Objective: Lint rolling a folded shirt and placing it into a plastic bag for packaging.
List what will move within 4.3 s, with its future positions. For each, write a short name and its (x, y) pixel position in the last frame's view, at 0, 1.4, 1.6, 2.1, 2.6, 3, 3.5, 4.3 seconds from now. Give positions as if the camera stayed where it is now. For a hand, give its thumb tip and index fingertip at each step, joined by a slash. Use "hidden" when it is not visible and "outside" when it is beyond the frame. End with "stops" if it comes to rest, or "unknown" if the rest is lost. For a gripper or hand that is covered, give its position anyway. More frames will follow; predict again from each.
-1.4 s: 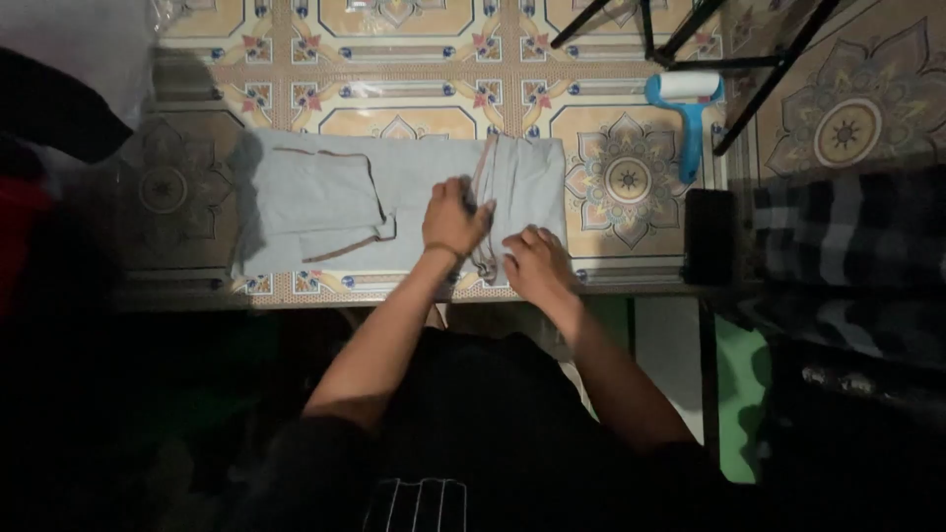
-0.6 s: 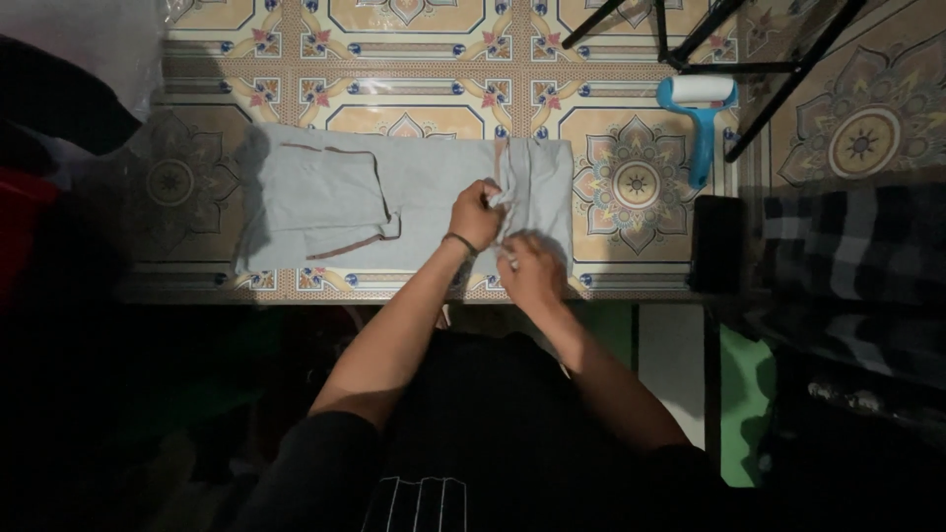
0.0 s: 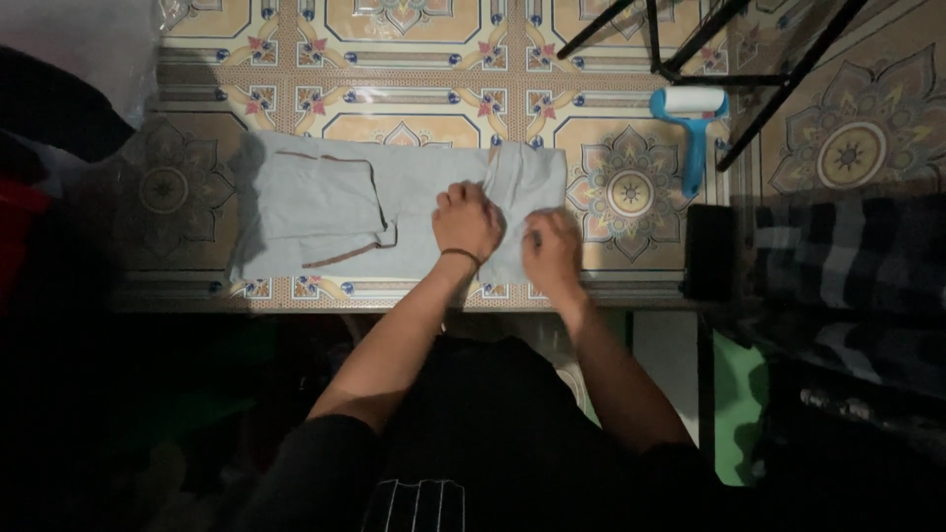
blue lint roller: (692, 126) (692, 126) (692, 126) (690, 125) (540, 233) (523, 265) (533, 286) (529, 166)
left hand: (492, 210)/(475, 195) (522, 176)/(520, 157) (528, 235)/(522, 198) (514, 260)/(505, 214) (495, 249)/(488, 219) (485, 281)/(479, 240) (482, 281)/(478, 242) (480, 280)/(475, 254)
right hand: (528, 232)/(526, 228) (505, 226)/(528, 185) (525, 237)/(522, 205) (658, 160)/(693, 128) (539, 267)/(551, 233) (526, 292)/(534, 267) (537, 320)/(542, 298) (523, 199)/(540, 168)

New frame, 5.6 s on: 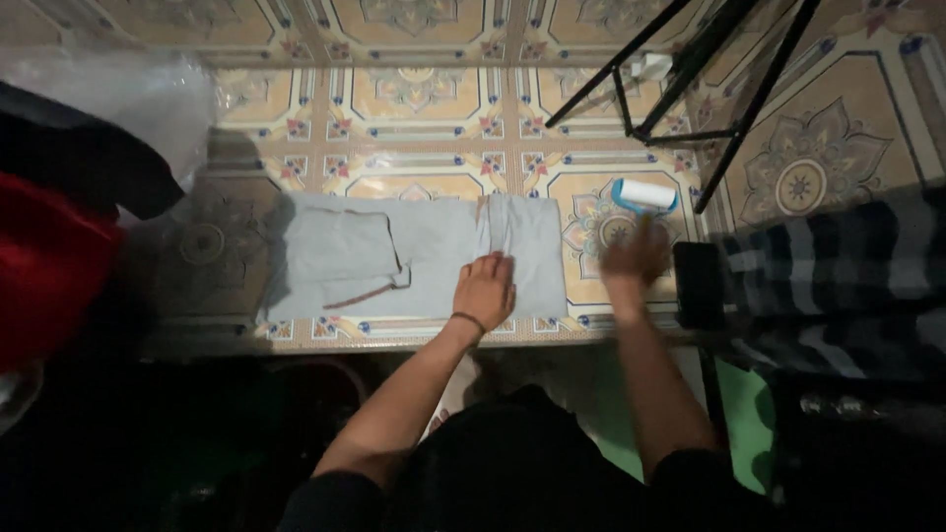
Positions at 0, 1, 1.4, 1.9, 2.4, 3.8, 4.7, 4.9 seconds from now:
light gray shirt: (414, 257) (372, 256) (376, 262) (411, 230) (471, 199) stops
blue lint roller: (645, 210) (645, 216) (645, 216) (645, 216) (645, 216) (548, 175) (506, 216) (515, 203)
left hand: (513, 288)/(509, 262) (396, 227)/(411, 227) (386, 277)/(365, 259) (436, 259)/(417, 240) (495, 241)/(491, 212) (498, 248)/(490, 217) (484, 257)/(471, 233) (486, 256)/(476, 230)
right hand: (610, 233)/(644, 208) (404, 225)/(420, 194) (442, 254)/(472, 236) (484, 219)/(506, 215) (530, 208)/(545, 176) (544, 209)/(562, 177) (534, 247)/(523, 213) (537, 231)/(534, 200)

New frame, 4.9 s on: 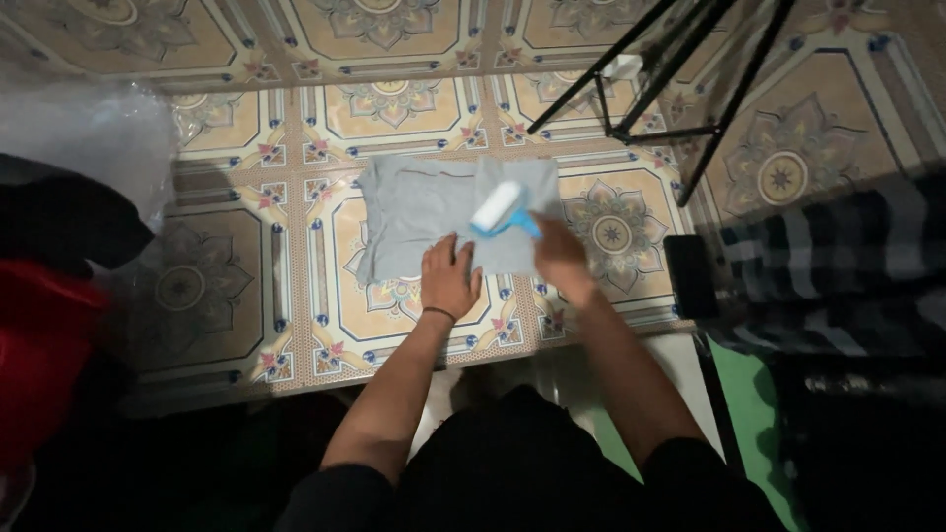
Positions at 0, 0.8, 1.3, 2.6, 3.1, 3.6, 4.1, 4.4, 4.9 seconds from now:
light gray shirt: (458, 214) (458, 214) (458, 214) (414, 221) (419, 220) (477, 191) stops
blue lint roller: (510, 216) (577, 169) (636, 186) (636, 186) (636, 186) (636, 186) (636, 186) (612, 179) (514, 194)
left hand: (480, 270)/(467, 244) (492, 256)/(477, 241) (523, 246)/(500, 224) (382, 222)/(369, 180) (382, 194)/(370, 164) (436, 211)/(418, 203) (439, 223)/(414, 205) (494, 222)/(474, 189) (490, 231)/(464, 195)
right hand: (533, 241)/(526, 211) (576, 203)/(585, 184) (580, 218)/(606, 194) (432, 245)/(457, 227) (437, 247)/(456, 224) (522, 172)/(548, 149) (584, 191)/(617, 173) (596, 213)/(616, 194) (521, 230)/(531, 197)

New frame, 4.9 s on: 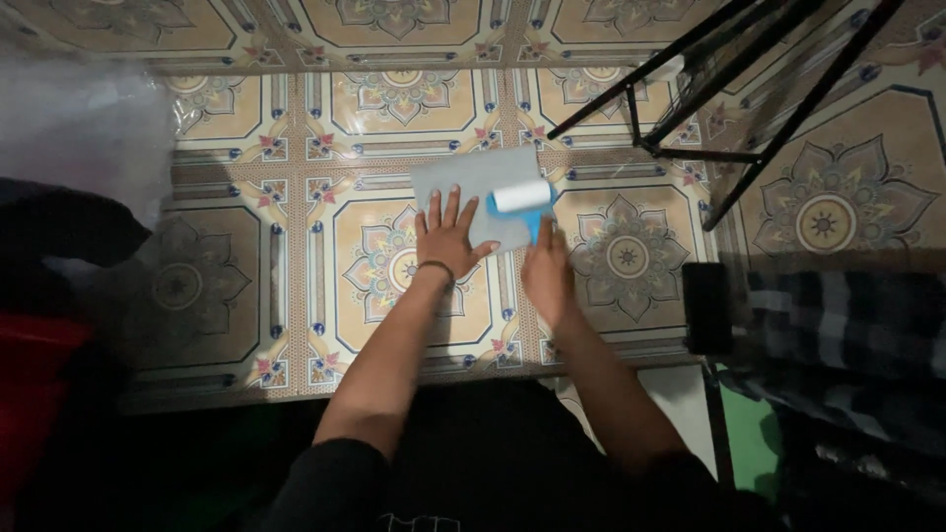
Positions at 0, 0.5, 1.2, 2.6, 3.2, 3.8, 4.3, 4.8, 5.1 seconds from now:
light gray shirt: (479, 199) (479, 199) (479, 199) (484, 204) (451, 123) (461, 189) stops
blue lint roller: (526, 211) (528, 211) (441, 213) (631, 192) (631, 192) (631, 192) (521, 217) (499, 150) (519, 206)
left hand: (499, 244)/(475, 201) (498, 244)/(473, 198) (391, 217)/(394, 212) (444, 188)/(416, 177) (399, 172)/(396, 160) (438, 254)/(437, 214) (462, 206)/(446, 172) (465, 229)/(445, 197) (448, 228)/(434, 201)
right hand: (531, 247)/(545, 213) (534, 248)/(544, 218) (476, 233)/(460, 209) (512, 178)/(547, 161) (528, 144)/(518, 136) (596, 215)/(634, 201) (525, 247)/(535, 214) (504, 181)/(520, 149) (530, 246)/(537, 211)

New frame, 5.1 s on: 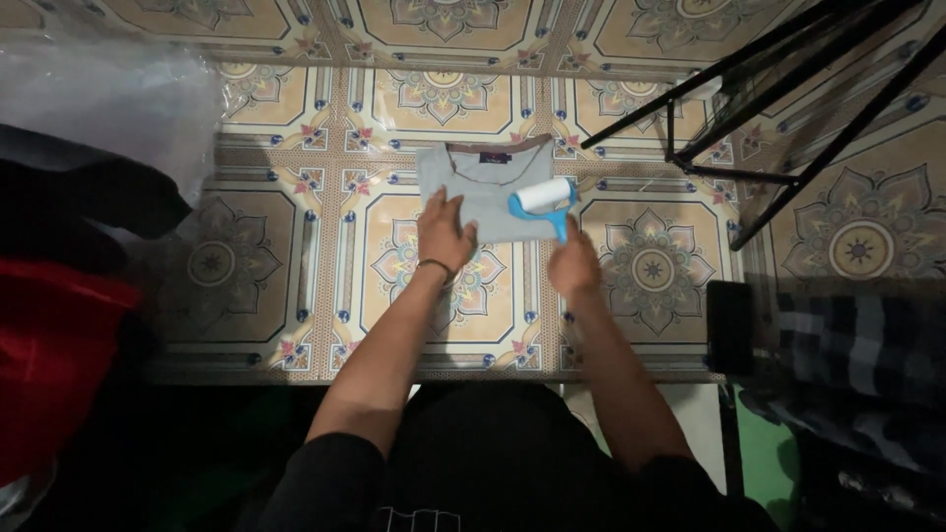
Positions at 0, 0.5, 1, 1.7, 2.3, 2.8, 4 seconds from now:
blue lint roller: (550, 208) (484, 161) (496, 209) (452, 168) (631, 229) (683, 211) hidden
left hand: (475, 226)/(463, 199) (443, 235)/(428, 218) (429, 234)/(422, 225) (456, 239)/(445, 226) (565, 249)/(565, 232) (626, 263)/(634, 253) (200, 124)/(169, 115)
right hand: (556, 249)/(565, 215) (500, 195)/(497, 165) (538, 204)/(507, 195) (485, 195)/(472, 168) (621, 255)/(639, 244) (654, 235)/(689, 227) (387, 110)/(382, 100)

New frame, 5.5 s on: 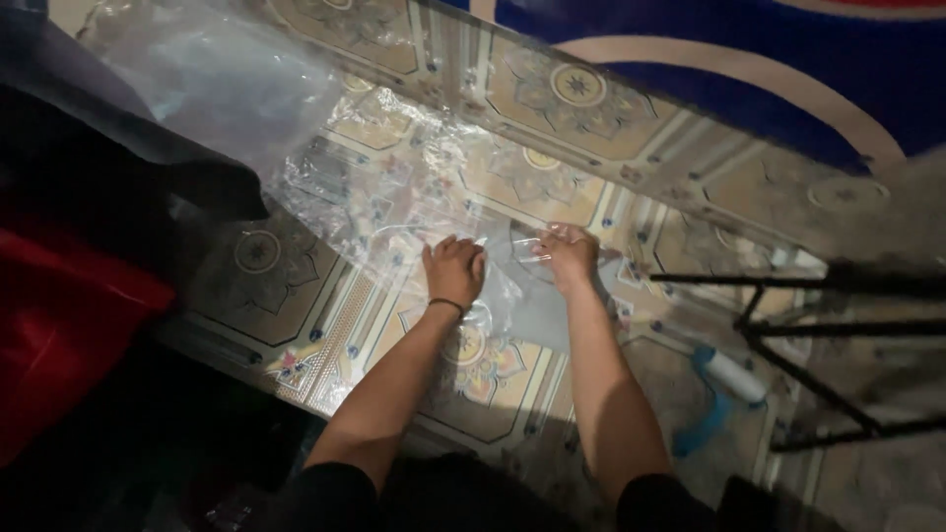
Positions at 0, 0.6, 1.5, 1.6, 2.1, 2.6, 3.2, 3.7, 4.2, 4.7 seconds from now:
clear plastic bag: (421, 207) (486, 254) (513, 297) (511, 297) (502, 289) (513, 292) (550, 315) (502, 318) (433, 317) (415, 302)
left hand: (483, 254)/(481, 252) (447, 240)/(440, 218) (491, 251)/(478, 239) (484, 250)/(480, 246) (463, 278)/(449, 260) (486, 239)/(474, 225) (482, 260)/(467, 251) (432, 251)/(410, 247) (529, 323)/(512, 294) (469, 307)/(467, 302)
right hand: (543, 233)/(549, 226) (608, 289)/(607, 280) (547, 350)/(585, 317) (537, 350)/(569, 314) (522, 322)/(551, 285) (574, 286)/(571, 242) (727, 320)/(683, 312) (601, 314)/(605, 312) (530, 303)/(533, 303) (546, 298)/(554, 232)

